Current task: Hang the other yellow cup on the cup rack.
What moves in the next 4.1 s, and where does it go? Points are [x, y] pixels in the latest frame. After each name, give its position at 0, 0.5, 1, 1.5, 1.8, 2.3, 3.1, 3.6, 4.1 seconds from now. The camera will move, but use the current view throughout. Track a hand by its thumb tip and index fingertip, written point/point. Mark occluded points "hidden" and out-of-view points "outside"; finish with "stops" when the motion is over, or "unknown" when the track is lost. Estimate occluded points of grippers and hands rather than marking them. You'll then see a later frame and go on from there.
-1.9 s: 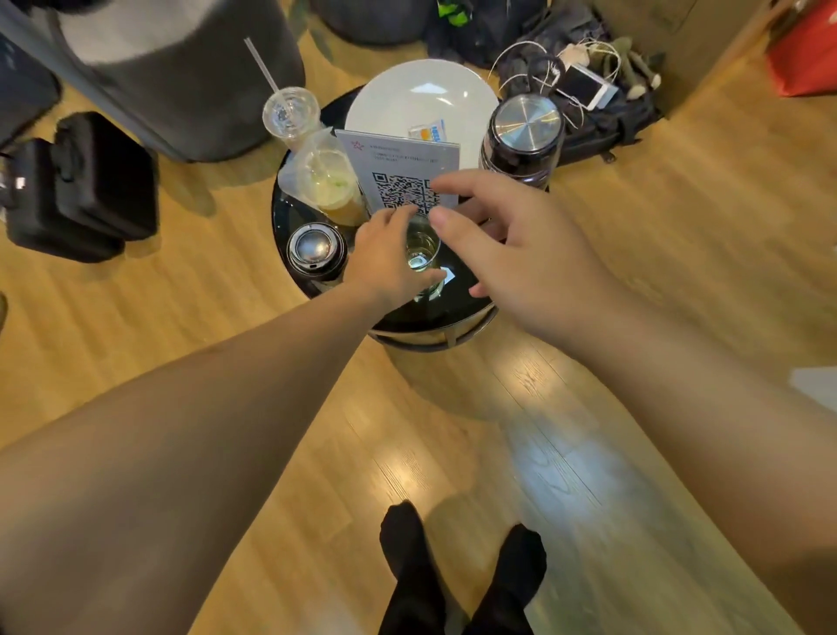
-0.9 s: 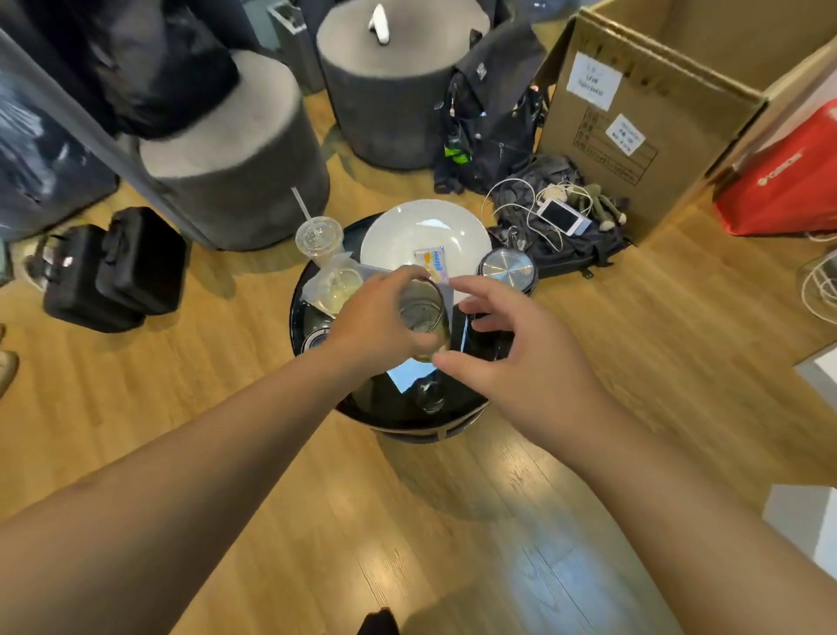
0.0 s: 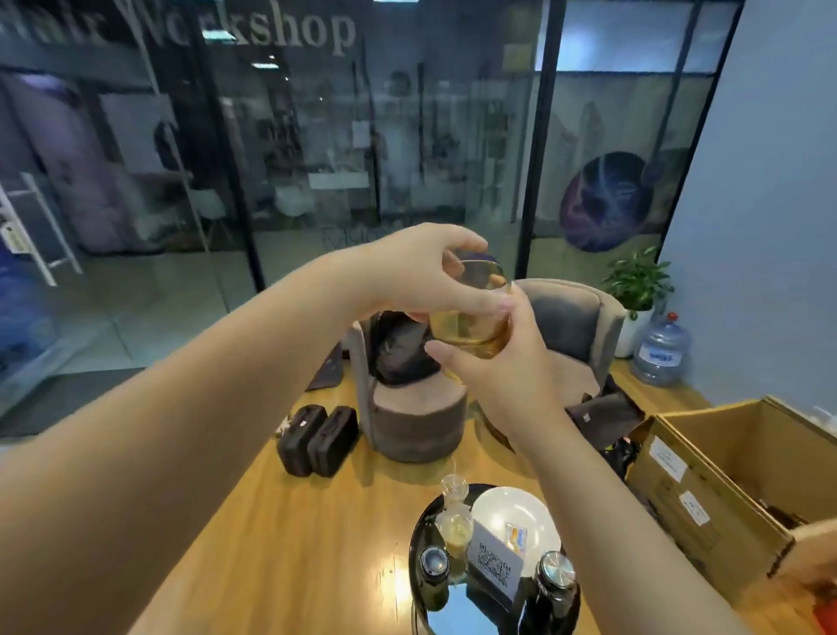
pale yellow glass cup: [471, 308] [95, 280] outside hidden hidden hidden hidden hidden hidden
left hand: [520, 294]/[499, 241] outside unknown
right hand: [430, 344]/[488, 279] outside/[72, 237] unknown

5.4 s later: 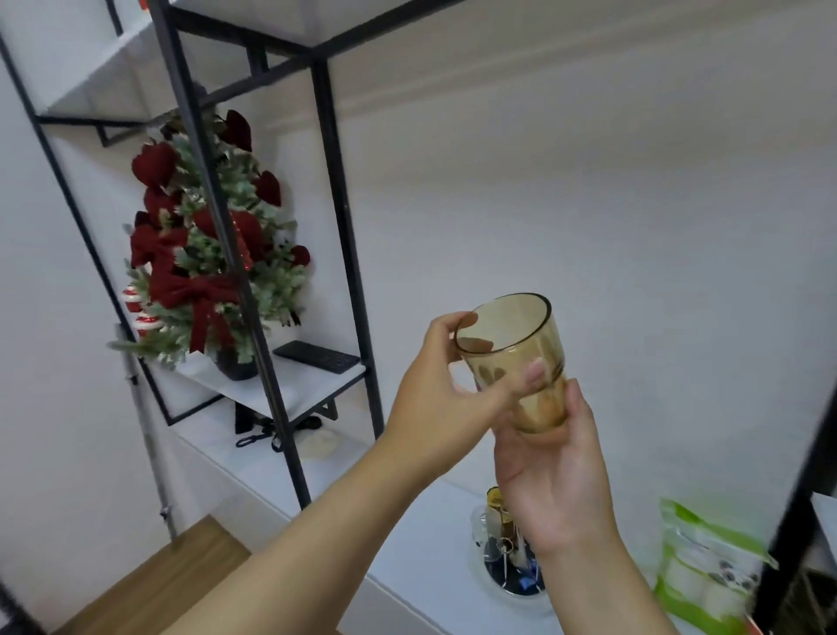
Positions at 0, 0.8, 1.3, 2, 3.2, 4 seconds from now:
pale yellow glass cup: [515, 363] [549, 425] [514, 511] [507, 541] [505, 556] [521, 555]
left hand: [544, 365]/[490, 316] [480, 418]/[488, 414] [477, 508]/[485, 498] [493, 529]/[495, 511] [489, 537]/[491, 514] [483, 509]/[493, 495]
right hand: [559, 379]/[513, 362] [570, 431]/[574, 424] [513, 507]/[548, 493] [499, 540]/[527, 507] [499, 561]/[516, 513] [512, 567]/[523, 516]

